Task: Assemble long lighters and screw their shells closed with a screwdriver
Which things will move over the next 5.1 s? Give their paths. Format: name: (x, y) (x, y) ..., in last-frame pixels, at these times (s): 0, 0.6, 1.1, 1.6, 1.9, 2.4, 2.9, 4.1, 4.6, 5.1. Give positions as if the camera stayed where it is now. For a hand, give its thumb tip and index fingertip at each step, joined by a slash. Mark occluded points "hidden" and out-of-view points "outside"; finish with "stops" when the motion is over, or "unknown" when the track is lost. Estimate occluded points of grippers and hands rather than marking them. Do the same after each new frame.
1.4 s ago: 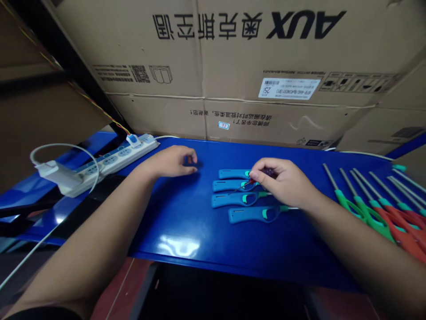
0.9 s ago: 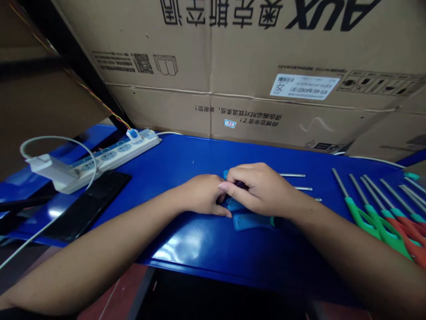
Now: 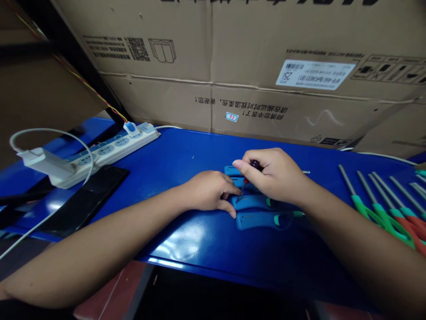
red-handled screwdriver: (246, 180) (244, 193) (243, 193) (246, 190) (248, 188) hidden hidden hidden (292, 209) (271, 211)
left hand: (238, 219)/(241, 199) (239, 214)/(238, 201) (239, 214)/(235, 200) (239, 215)/(230, 201) (240, 216)/(236, 201) (239, 214)/(242, 199) (240, 215)/(238, 200) (238, 212)/(248, 196) (238, 202)/(240, 203) (238, 202)/(236, 200)
right hand: (234, 163)/(248, 178) (246, 200)/(245, 199) (240, 199)/(240, 192) (236, 190)/(241, 184) (241, 191)/(238, 185) (245, 190)/(242, 186) (244, 192)/(242, 184) (254, 187)/(231, 184) (278, 191)/(266, 183) (257, 195)/(248, 190)

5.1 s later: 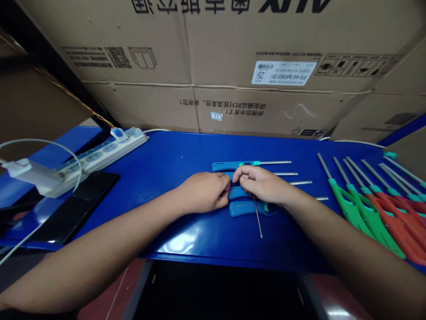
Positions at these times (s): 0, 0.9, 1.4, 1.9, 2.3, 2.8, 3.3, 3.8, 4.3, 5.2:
red-handled screwdriver: (254, 199) (251, 205) (249, 203) (249, 203) (249, 204) (252, 179) (241, 176) (244, 177) (239, 179) (237, 179)
left hand: (225, 194)/(223, 193) (225, 196)/(226, 187) (223, 193)/(218, 191) (219, 193)/(223, 193) (222, 193)/(224, 192) (222, 184)/(224, 183) (223, 202)/(229, 189) (228, 203)/(234, 190) (228, 203)/(233, 190) (228, 200)/(232, 192)
right hand: (242, 186)/(234, 183) (239, 189)/(232, 185) (239, 187)/(232, 183) (240, 187)/(232, 182) (239, 187)/(232, 180) (247, 169)/(244, 161) (235, 173)/(232, 171) (244, 165)/(246, 170) (235, 169)/(239, 174) (231, 182)/(229, 182)

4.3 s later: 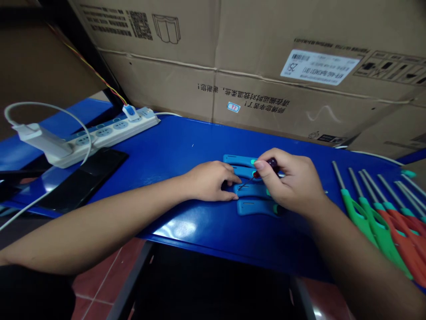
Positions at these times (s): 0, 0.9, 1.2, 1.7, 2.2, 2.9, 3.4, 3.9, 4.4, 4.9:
red-handled screwdriver: (257, 175) (255, 175) (261, 178) (277, 190) (271, 206) (265, 204) (266, 204) (268, 203) (268, 201) (282, 181)
left hand: (236, 198)/(243, 186) (238, 195)/(242, 188) (237, 193)/(245, 190) (241, 191)/(241, 192) (237, 187)/(238, 186) (242, 187)/(239, 186) (239, 189)/(237, 187) (240, 189)/(235, 184) (236, 190)/(237, 183) (235, 187)/(240, 181)
right hand: (255, 165)/(256, 170) (249, 177)/(245, 177) (261, 180)/(243, 173) (272, 176)/(266, 174) (264, 191)/(256, 188) (261, 190)/(254, 187) (262, 190)/(255, 184) (264, 187)/(255, 179) (263, 187)/(255, 180) (280, 165)/(276, 167)

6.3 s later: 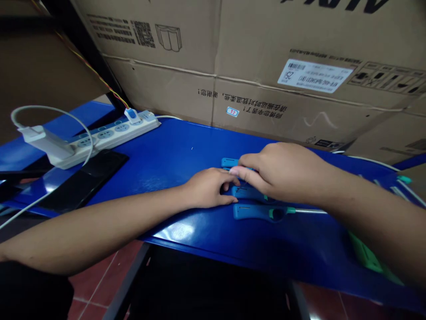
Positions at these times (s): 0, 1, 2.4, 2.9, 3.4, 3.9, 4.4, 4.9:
red-handled screwdriver: hidden (249, 181) (257, 175) (261, 176) (259, 178) (259, 178) (262, 175) (281, 181)
left hand: (236, 201)/(237, 189) (236, 196)/(239, 189) (240, 187)/(232, 193) (236, 194)/(231, 193) (233, 192)/(234, 187) (232, 192)/(232, 189) (238, 190)/(231, 188) (238, 203)/(241, 187)
right hand: (240, 175)/(245, 173) (248, 183)/(239, 179) (266, 174)/(255, 176) (267, 174)/(256, 175) (265, 175)/(254, 176) (265, 176)/(254, 176) (269, 175)/(257, 175) (282, 170)/(277, 178)

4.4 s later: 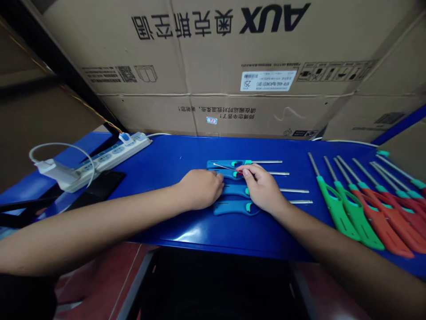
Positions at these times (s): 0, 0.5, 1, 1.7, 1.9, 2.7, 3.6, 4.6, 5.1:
red-handled screwdriver: (239, 171) (244, 171) (227, 172) (224, 173) (223, 173) (219, 178) (236, 174) (221, 194) (231, 200)
blue long lighter: (244, 190) (244, 190) (244, 190) (244, 190) (244, 190) (244, 190) (244, 190) (220, 188) (219, 188)
left hand: (221, 187)/(216, 187) (223, 199)/(225, 185) (222, 196)/(225, 183) (222, 198)/(225, 187) (223, 196)/(225, 187) (223, 197)/(225, 189) (224, 197)/(224, 191) stops
right hand: (243, 169)/(235, 171) (242, 161)/(243, 169) (225, 161)/(229, 172) (211, 176)/(210, 173) (216, 180)/(212, 174) (216, 176)/(217, 173) (250, 175)/(242, 177) (225, 192)/(225, 195) (223, 190)/(228, 192)

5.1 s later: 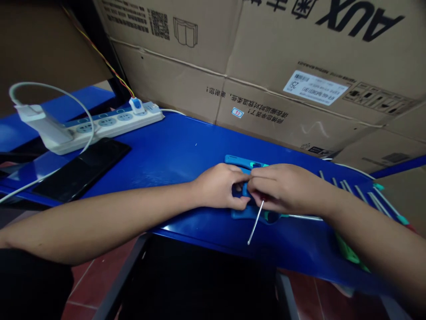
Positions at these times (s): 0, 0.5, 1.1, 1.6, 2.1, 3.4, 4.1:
red-handled screwdriver: (262, 205) (248, 202) (262, 209) (260, 213) (267, 209) (253, 205) (255, 204)
blue long lighter: (246, 189) (249, 187) (251, 188) (253, 184) (254, 189) (253, 191) (258, 188)
left hand: (247, 198)/(246, 192) (250, 200)/(248, 193) (252, 198)/(256, 187) (251, 195)/(258, 179) (253, 199)/(260, 187) (257, 204)/(257, 189) (262, 203)/(265, 183)
right hand: (255, 193)/(257, 196) (252, 187)/(256, 190) (262, 194)/(260, 193) (259, 193)/(262, 195) (265, 197)/(262, 198) (261, 195)/(262, 197) (264, 197)/(265, 194)

